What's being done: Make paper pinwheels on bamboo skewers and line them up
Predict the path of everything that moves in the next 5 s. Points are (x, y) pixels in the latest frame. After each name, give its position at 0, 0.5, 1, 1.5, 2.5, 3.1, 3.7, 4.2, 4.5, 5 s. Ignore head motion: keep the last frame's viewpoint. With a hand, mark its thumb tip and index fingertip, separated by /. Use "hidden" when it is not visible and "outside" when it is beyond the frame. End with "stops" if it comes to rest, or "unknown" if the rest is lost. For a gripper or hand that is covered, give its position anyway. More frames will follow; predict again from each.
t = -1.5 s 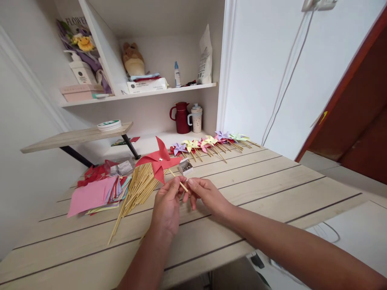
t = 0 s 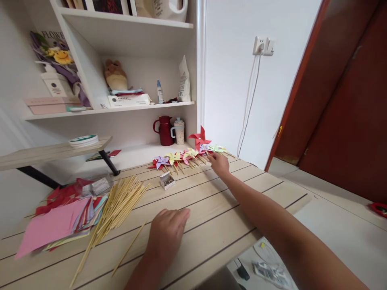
red paper pinwheel on bamboo skewer: (201, 139) (207, 146) (202, 147) (202, 149) (200, 153) stops
pink paper square with diagonal cuts: (47, 228) (47, 228) (47, 228) (47, 228) (47, 228) (47, 228) (47, 228) (47, 228) (47, 228) (63, 218)
left hand: (186, 217)/(192, 215) (188, 224)/(191, 229) (186, 226)/(191, 228) (186, 231)/(192, 229) (186, 230)/(192, 225) (183, 224)/(189, 217) (185, 221)/(189, 219) (167, 212)/(169, 216) (114, 194)/(120, 191) (70, 217)/(58, 217)
right hand: (208, 157)/(208, 161) (216, 161)/(215, 164) (213, 162)/(212, 164) (213, 162)/(213, 164) (220, 156)/(216, 159) (217, 160)/(215, 162) (189, 176)/(185, 176) (173, 202)/(171, 207) stops

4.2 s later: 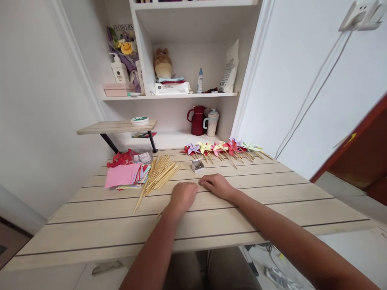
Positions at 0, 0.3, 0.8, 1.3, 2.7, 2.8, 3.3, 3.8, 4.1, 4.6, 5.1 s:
pink paper square with diagonal cuts: (120, 176) (120, 176) (126, 171) (123, 173) (229, 161) (215, 164) (213, 175) (211, 185) (196, 171) (195, 167) (198, 167)
left hand: (197, 189)/(197, 192) (160, 163)/(163, 163) (129, 172)/(122, 170) (105, 170)/(112, 172) (198, 166)/(205, 181) (192, 163)/(210, 174) (184, 160)/(205, 165) (210, 182)/(210, 177) (194, 168)/(193, 163) (189, 165)/(192, 159) (192, 165)/(196, 159)
right hand: (202, 182)/(200, 186) (202, 183)/(199, 187) (202, 183)/(199, 187) (203, 184)/(200, 187) (221, 161)/(223, 160) (216, 166)/(218, 166) (215, 169)/(216, 175) (210, 180)/(213, 185) (213, 169)/(213, 158) (205, 180)/(199, 173) (203, 174)/(203, 175)

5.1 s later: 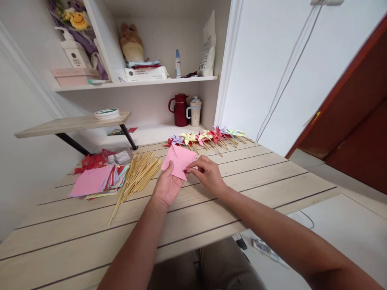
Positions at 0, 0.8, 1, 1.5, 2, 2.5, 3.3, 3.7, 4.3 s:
pink paper square with diagonal cuts: (179, 161) (185, 163) (184, 163) (185, 166) (184, 165) (192, 170) (200, 155) (194, 160) (190, 159)
left hand: (173, 160)/(178, 153) (188, 166)/(189, 156) (190, 169)/(188, 157) (192, 168)/(192, 165) (192, 168)/(191, 164) (199, 176)/(197, 172) (186, 162)/(176, 154) (196, 167)/(194, 165) (190, 166)/(186, 168)
right hand: (186, 168)/(186, 169) (190, 166)/(194, 171) (189, 168)/(192, 171) (190, 170)/(193, 173) (190, 169)/(190, 168) (198, 157)/(200, 144) (201, 154)/(201, 152) (194, 158)/(196, 158) (197, 156)/(200, 163)

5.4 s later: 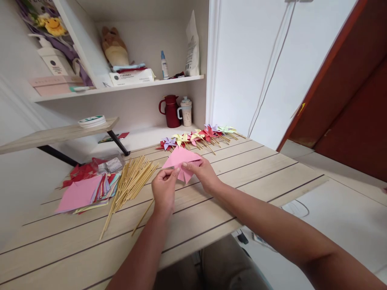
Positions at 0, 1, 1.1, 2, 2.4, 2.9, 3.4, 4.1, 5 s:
pink paper square with diagonal cuts: (182, 164) (182, 164) (182, 165) (181, 165) (180, 167) (165, 167) (165, 166) (170, 164) (173, 164)
left hand: (180, 169)/(177, 172) (185, 168)/(186, 169) (184, 168)/(185, 169) (180, 165)/(184, 166) (182, 168)/(179, 164) (167, 165)/(166, 168) (169, 166)/(167, 167) (173, 166)/(171, 165) (176, 166)/(174, 164)
right hand: (182, 163)/(184, 161) (183, 164)/(185, 164) (183, 165)/(184, 164) (184, 163)/(187, 165) (182, 165)/(187, 168) (184, 165)/(186, 146) (176, 177)/(177, 177) (178, 171)/(180, 174) (179, 172)/(185, 177)

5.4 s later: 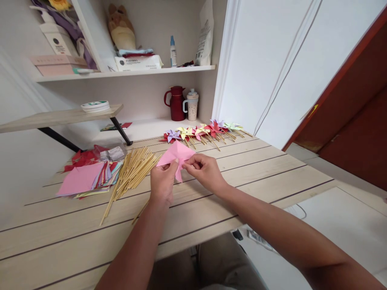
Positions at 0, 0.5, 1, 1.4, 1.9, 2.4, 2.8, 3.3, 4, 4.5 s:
pink paper square with diagonal cuts: (177, 157) (176, 157) (186, 162) (182, 161) (171, 157) (164, 157) (172, 156) (176, 155) stops
left hand: (180, 158)/(178, 157) (176, 158)/(174, 157) (184, 164)/(186, 161) (180, 160)/(177, 158) (176, 157)/(174, 157) (165, 156)/(163, 153) (176, 156)/(175, 155) (181, 157)/(177, 153) stops
right hand: (184, 165)/(190, 170) (192, 153)/(194, 146) (189, 160)/(192, 159) (189, 159)/(192, 139) (177, 173)/(180, 174) (178, 173)/(178, 161) (182, 166)/(182, 167) (186, 161)/(187, 163) (188, 160)/(191, 164) (187, 162)/(190, 166)

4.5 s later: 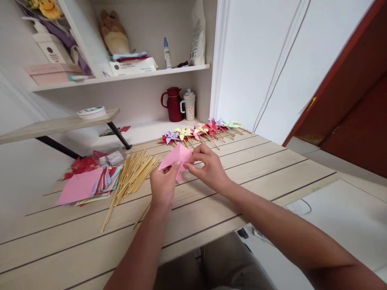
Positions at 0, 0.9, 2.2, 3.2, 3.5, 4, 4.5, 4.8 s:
pink paper square with diagonal cuts: (177, 159) (189, 163) (179, 160) (186, 159) (194, 150) (187, 160) (183, 164) (181, 162)
left hand: (182, 160)/(176, 157) (186, 164)/(187, 162) (172, 160)/(172, 162) (160, 155)/(162, 151) (179, 163)/(176, 153) (184, 163)/(182, 162) (185, 165)/(182, 168) (182, 163)/(178, 165)
right hand: (185, 163)/(188, 168) (188, 167)/(193, 169) (178, 165)/(178, 164) (184, 155)/(183, 156) (193, 147)/(192, 147) (187, 161)/(188, 161) (183, 166)/(186, 168) (185, 157)/(186, 163)

